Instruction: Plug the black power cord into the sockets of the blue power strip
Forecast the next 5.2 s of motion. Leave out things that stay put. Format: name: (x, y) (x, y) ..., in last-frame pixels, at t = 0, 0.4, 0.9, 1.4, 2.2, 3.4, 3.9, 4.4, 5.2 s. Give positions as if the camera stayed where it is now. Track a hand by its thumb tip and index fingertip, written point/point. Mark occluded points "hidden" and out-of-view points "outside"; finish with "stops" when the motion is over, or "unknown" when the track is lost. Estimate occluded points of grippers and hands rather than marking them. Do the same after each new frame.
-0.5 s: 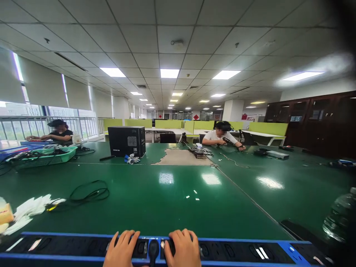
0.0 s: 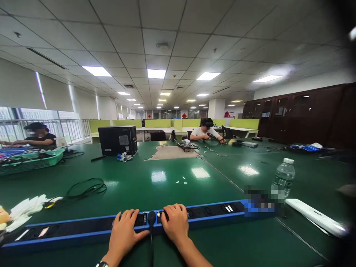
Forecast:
black power cord: (152, 231) (152, 231) (152, 231) (152, 231) (152, 231) (236, 229) (224, 225) (235, 227) (231, 224)
left hand: (143, 230)/(139, 212) (143, 230)/(139, 213) (143, 230)/(139, 213) (144, 231)/(141, 216) (145, 232)/(143, 211) (147, 229)/(147, 214) stops
right hand: (165, 213)/(163, 214) (165, 213)/(164, 214) (165, 214)/(163, 215) (164, 213)/(164, 214) (165, 213)/(164, 214) (220, 209)/(221, 206) (211, 210)/(212, 207) (221, 209)/(223, 206) (221, 219)/(216, 204)

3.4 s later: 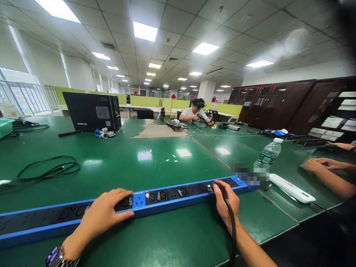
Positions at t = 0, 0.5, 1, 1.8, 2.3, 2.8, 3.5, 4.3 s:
black power cord: (227, 202) (217, 200) (228, 202) (224, 199) (226, 201) (226, 201) (224, 198) (206, 197)
right hand: (215, 186)/(214, 182) (206, 187)/(205, 184) (217, 185)/(216, 182) (213, 194)/(208, 180) (236, 135)/(250, 144) (203, 170)/(214, 174) (218, 189)/(215, 183) (191, 181)/(189, 181)

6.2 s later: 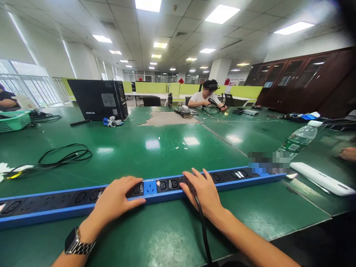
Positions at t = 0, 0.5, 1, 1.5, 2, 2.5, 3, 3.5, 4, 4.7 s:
black power cord: (196, 197) (196, 196) (183, 189) (166, 195) (163, 196) (152, 204) (206, 187) (202, 191) (202, 190) (198, 192)
right hand: (183, 185)/(182, 175) (183, 188)/(185, 174) (166, 178)/(167, 170) (152, 185)/(154, 181) (151, 183)/(154, 181) (146, 193)/(145, 189) (184, 174)/(185, 172) (183, 176)/(185, 176) (184, 177)/(188, 177) (181, 179)/(186, 177)

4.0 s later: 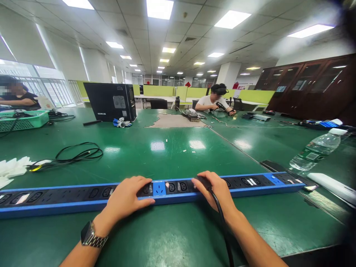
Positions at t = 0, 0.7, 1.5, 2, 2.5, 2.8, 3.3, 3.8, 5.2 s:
black power cord: (213, 194) (209, 196) (170, 196) (162, 204) (218, 187) (208, 193) (231, 172) (167, 198) (207, 177)
right hand: (194, 179)/(197, 179) (191, 182)/(195, 180) (160, 189)/(160, 182) (160, 192)/(158, 185) (198, 178)/(197, 174) (193, 186)/(191, 183) (202, 168)/(195, 171) (158, 188)/(162, 189) (190, 167)/(191, 166)

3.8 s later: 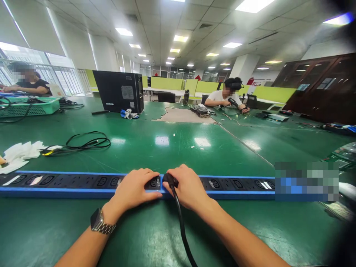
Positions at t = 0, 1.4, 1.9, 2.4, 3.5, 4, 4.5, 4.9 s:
black power cord: (175, 193) (219, 176) (217, 176) (217, 174) stops
smartphone: hidden hidden hidden (20, 165) (27, 179) (27, 187) (27, 195) (29, 195)
right hand: (167, 182)/(170, 183) (202, 163)/(201, 163) stops

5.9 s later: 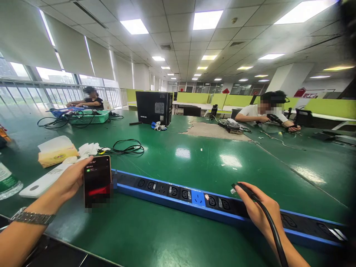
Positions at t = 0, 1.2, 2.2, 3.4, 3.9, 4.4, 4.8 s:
black power cord: (256, 199) (256, 199) (256, 199) (256, 199) (268, 207) (273, 224) (259, 227)
smartphone: (97, 182) (100, 184) (100, 184) (60, 173) (66, 168) hidden hidden
left hand: (97, 159)/(99, 161) (108, 174)/(98, 153) (112, 173)/(98, 153) (69, 167)/(69, 156) (81, 161)/(81, 157) (118, 153)/(118, 142) (207, 216)/(206, 190)
right hand: (237, 188)/(237, 185) (237, 187)/(237, 186) (236, 188)/(237, 186) (236, 187)/(237, 185) (248, 191)/(245, 186) (246, 205)/(244, 199) (242, 207)/(242, 202)

